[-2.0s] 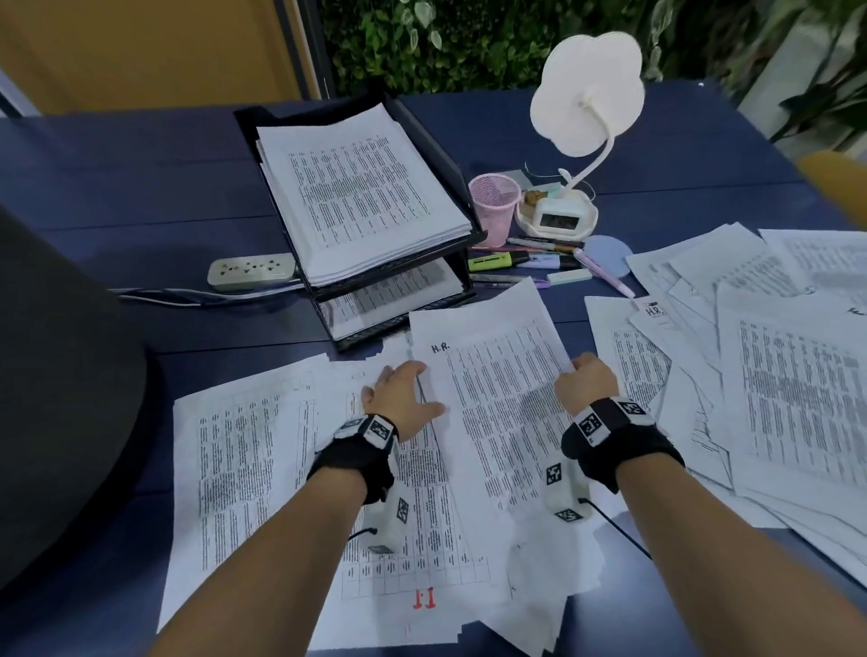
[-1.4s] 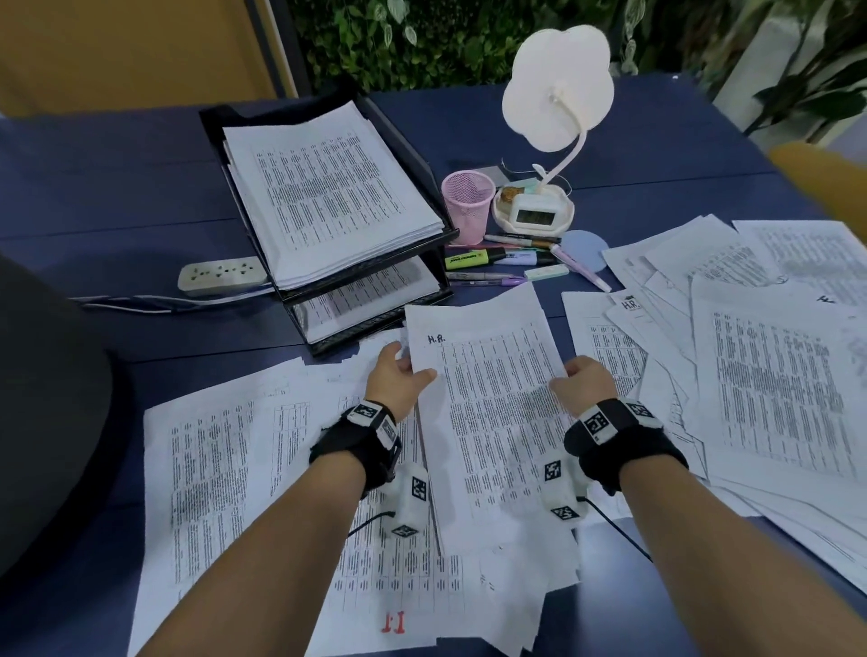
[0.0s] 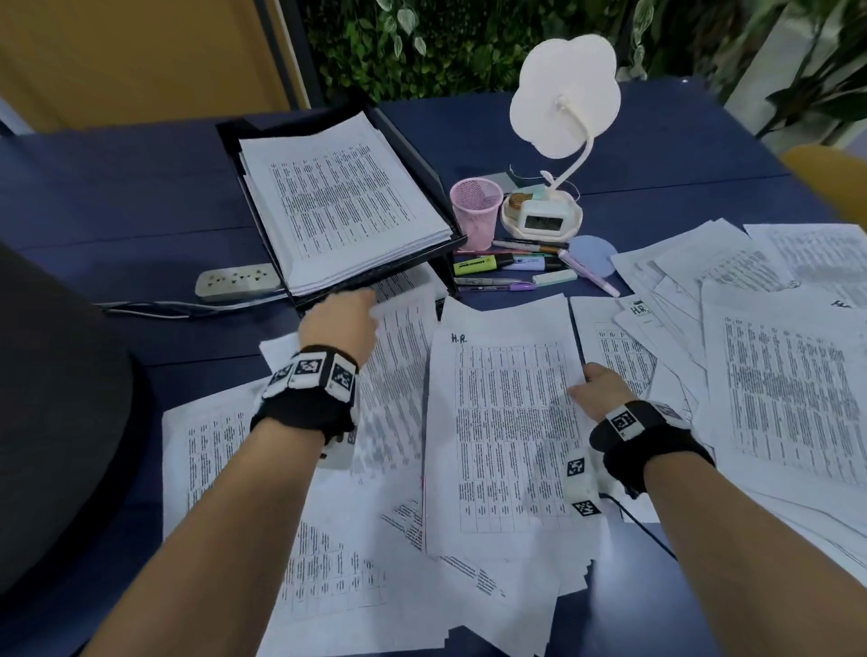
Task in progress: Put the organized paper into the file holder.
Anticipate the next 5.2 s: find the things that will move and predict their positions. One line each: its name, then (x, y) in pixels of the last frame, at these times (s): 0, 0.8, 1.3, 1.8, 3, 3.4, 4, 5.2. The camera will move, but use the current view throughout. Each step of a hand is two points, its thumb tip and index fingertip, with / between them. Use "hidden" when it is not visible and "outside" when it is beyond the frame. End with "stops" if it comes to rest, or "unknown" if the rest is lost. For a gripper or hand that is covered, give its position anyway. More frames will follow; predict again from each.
paper stack marked H.R.: (507, 427) (520, 452) (528, 473) (511, 453) (499, 254) (505, 265) (491, 255) (474, 268)
printed sheet with red IT label: (386, 373) (456, 336) (480, 360) (503, 393) (505, 263) (510, 266) (493, 284) (468, 291)
left hand: (367, 312)/(373, 303) (376, 340)/(365, 334) (383, 347)/(374, 334) (425, 407)/(409, 419) (416, 280)/(382, 244) (429, 303)/(409, 282) (377, 250)/(374, 242) (417, 296)/(405, 271)
right hand: (579, 390)/(579, 386) (586, 392)/(581, 388) (591, 386)/(588, 380) (587, 383)/(586, 389) (565, 267)/(583, 238) (559, 297)/(566, 264) (576, 268)/(568, 272) (532, 294)/(540, 256)

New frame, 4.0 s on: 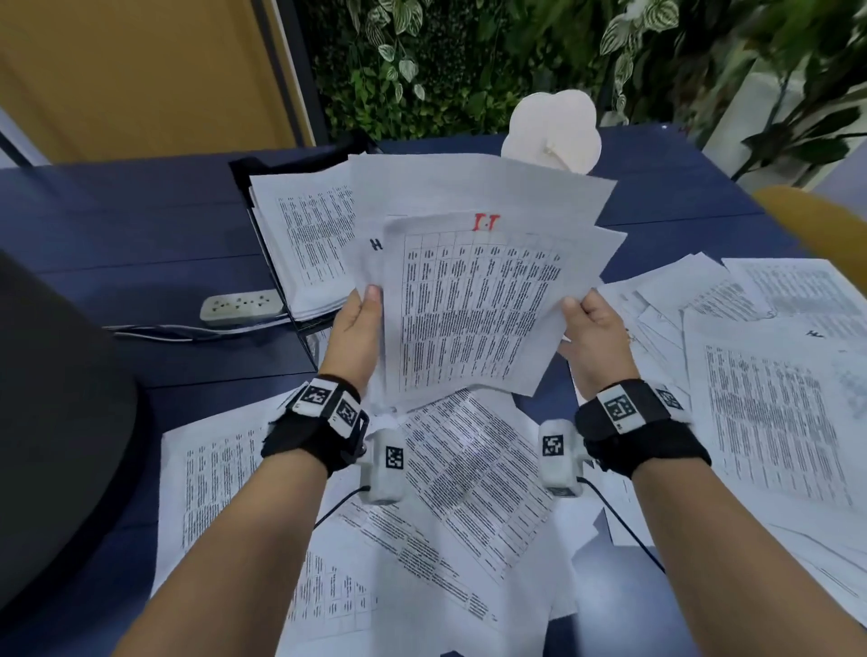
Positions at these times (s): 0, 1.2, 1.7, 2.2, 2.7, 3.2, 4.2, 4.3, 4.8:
paper stack marked H.R.: (481, 284) (466, 297) (457, 374) (419, 410) (392, 377) (382, 335) (375, 329) stops
printed sheet with red IT label: (481, 312) (461, 319) (458, 387) (419, 421) (392, 380) (382, 335) (375, 329) stops
left hand: (377, 279)/(373, 272) (413, 322)/(402, 299) (413, 365)/(396, 357) (378, 402)/(360, 396) (344, 384)/(307, 369) (331, 361)/(328, 358) (351, 381)/(355, 379) (372, 396)/(370, 395) (403, 440)/(379, 419)
right hand: (561, 297)/(553, 301) (520, 321)/(528, 286) (519, 359)/(522, 343) (493, 416)/(490, 408) (469, 383)/(461, 377) (444, 330)/(440, 314) (478, 348)/(467, 343) (490, 364)/(484, 357) (522, 434)/(516, 412)

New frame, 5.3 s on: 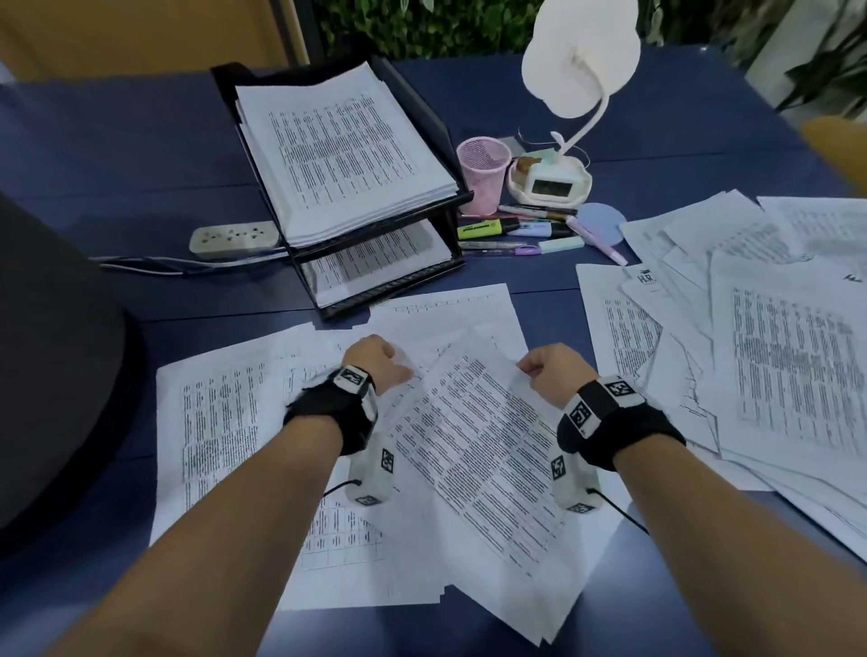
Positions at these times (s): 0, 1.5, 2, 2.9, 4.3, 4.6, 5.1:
stack of printed sheets: (481, 454) (436, 423) (443, 422) (435, 327) (425, 193) (358, 137) (315, 50)
left hand: (409, 369)/(394, 358) (358, 387)/(344, 353) (364, 360)/(360, 359) (378, 292)/(363, 288) (363, 235)/(349, 233) (321, 197)/(272, 167) (308, 196)/(274, 138)
right hand: (535, 375)/(517, 372) (459, 365)/(456, 335) (455, 370)/(456, 330) (498, 300)/(501, 277) (505, 284)/(502, 267) (488, 253)/(480, 240) (458, 178)/(440, 165)

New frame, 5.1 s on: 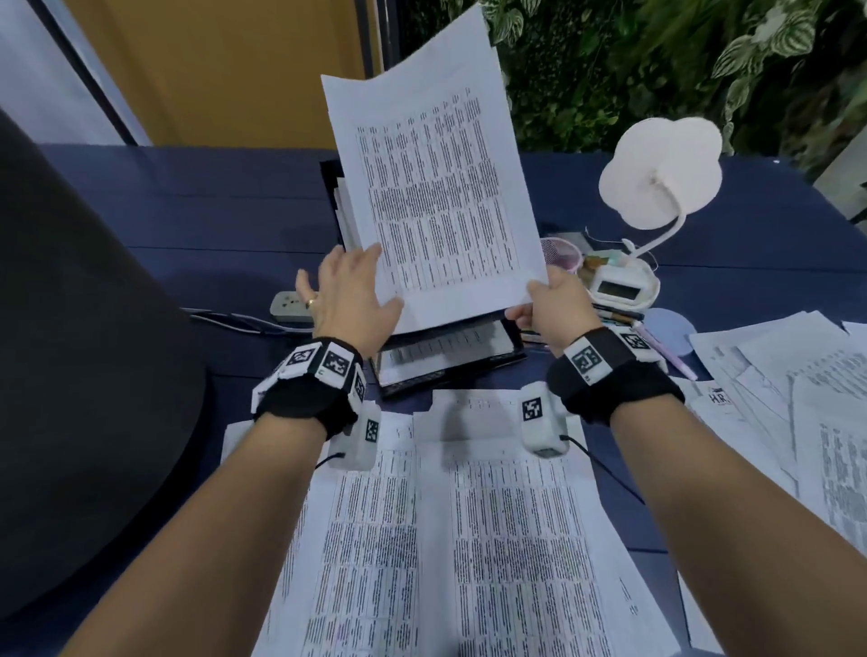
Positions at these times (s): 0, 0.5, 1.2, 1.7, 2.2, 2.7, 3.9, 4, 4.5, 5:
stack of printed sheets: (433, 190) (421, 237) (433, 252) stops
stack of printed sheets: (515, 542) (515, 542) (515, 542) (515, 542) (516, 559) (515, 566) (569, 345) (569, 345) (571, 338) (532, 456)
left hand: (394, 292)/(372, 240) (392, 297)/(378, 289) (414, 409)/(404, 357) (455, 475)/(422, 428) (459, 499)/(436, 433) (462, 505)/(450, 436) (501, 343)/(468, 312) (497, 354)/(476, 326) (499, 347)/(488, 324) (478, 450)/(463, 436)
right hand: (536, 288)/(519, 273) (521, 283)/(517, 263) (572, 426)/(569, 412) (580, 493)/(586, 461) (578, 517)/(579, 472) (570, 509)/(579, 466) (657, 360)/(671, 334) (649, 375)/(660, 350) (630, 393)/(627, 382) (618, 490)/(613, 491)

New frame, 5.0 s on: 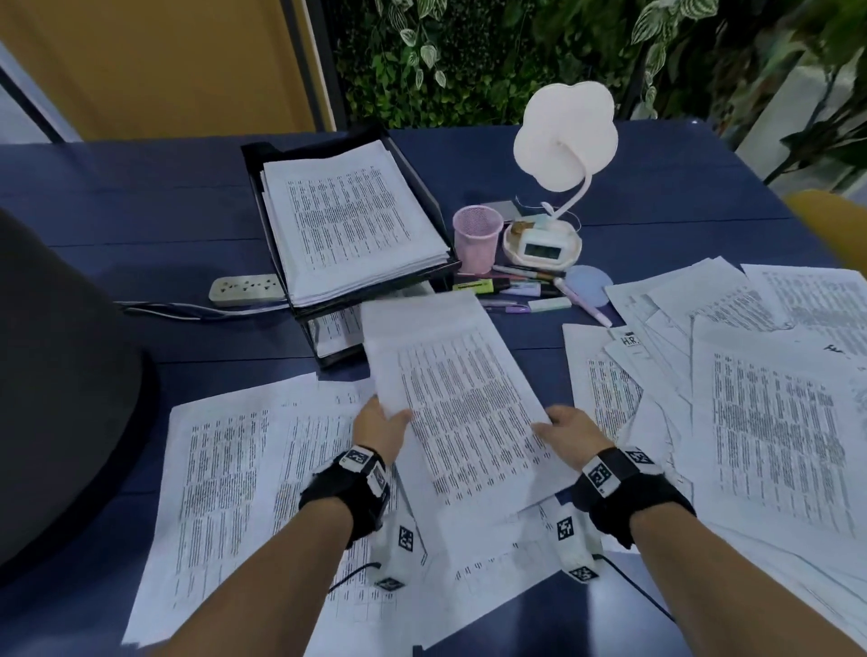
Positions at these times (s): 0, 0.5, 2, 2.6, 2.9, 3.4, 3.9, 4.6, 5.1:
stack of printed sheets: (461, 406) (399, 382) (324, 275) (308, 339) stops
stack of printed sheets: (332, 501) (332, 501) (332, 501) (332, 501) (332, 501) (347, 518) (395, 456) (428, 451) (429, 450)
printed sheet: (217, 488) (217, 488) (217, 488) (217, 488) (217, 488) (217, 488) (217, 488) (217, 488) (271, 500)
left hand: (408, 404)/(396, 395) (366, 373)/(350, 377) (336, 354)/(332, 338) (326, 440)/(280, 408) (341, 444)/(281, 425) (340, 443)/(280, 425) (364, 393)/(345, 372) (317, 403)/(316, 371) (311, 431)/(286, 393)
right hand: (535, 427)/(534, 430) (505, 408)/(497, 403) (449, 319)/(444, 314) (477, 405)/(516, 386) (485, 430)/(529, 404) (482, 434)/(531, 406) (501, 426)/(531, 421) (495, 407)/(526, 406) (494, 427)/(527, 415)

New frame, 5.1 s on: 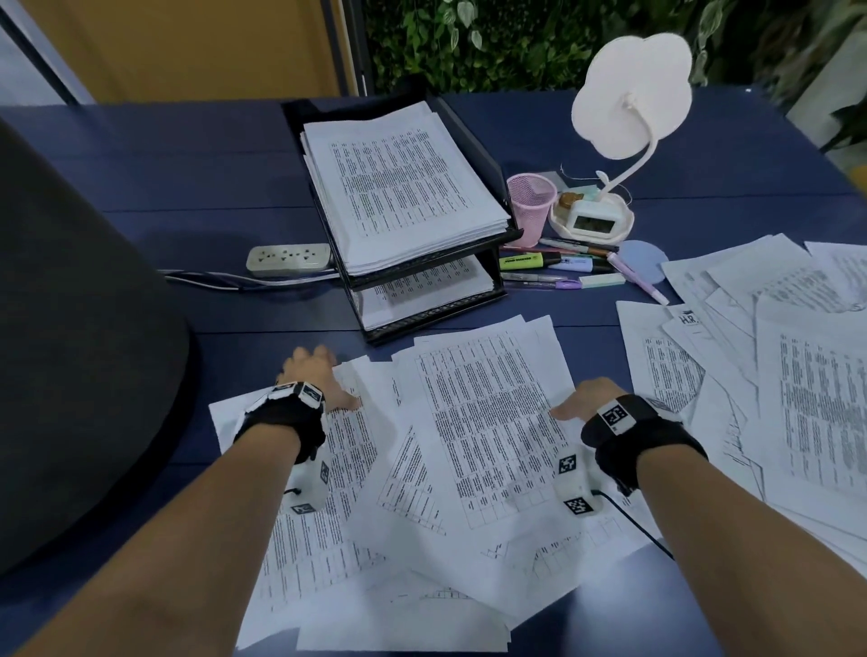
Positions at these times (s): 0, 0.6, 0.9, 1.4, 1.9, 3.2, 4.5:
stack of printed sheets: (488, 427) (494, 425) (502, 424) (501, 445) (507, 455) (522, 395) (619, 220)
printed sheet: (312, 474) (331, 394) (366, 275) (431, 302) (458, 352) (514, 366) (588, 198)
left hand: (359, 405)/(331, 366) (357, 307)/(364, 297) (378, 187)/(384, 192) (441, 220)/(429, 169) (454, 259)/(475, 260) (462, 389)/(446, 377) (508, 201)/(503, 185)
right hand: (552, 406)/(583, 394) (551, 406)/(583, 390) (552, 404)/(584, 390) (559, 402)/(581, 399) (569, 363)/(579, 414) (591, 408)/(587, 390) (735, 224)/(748, 220)

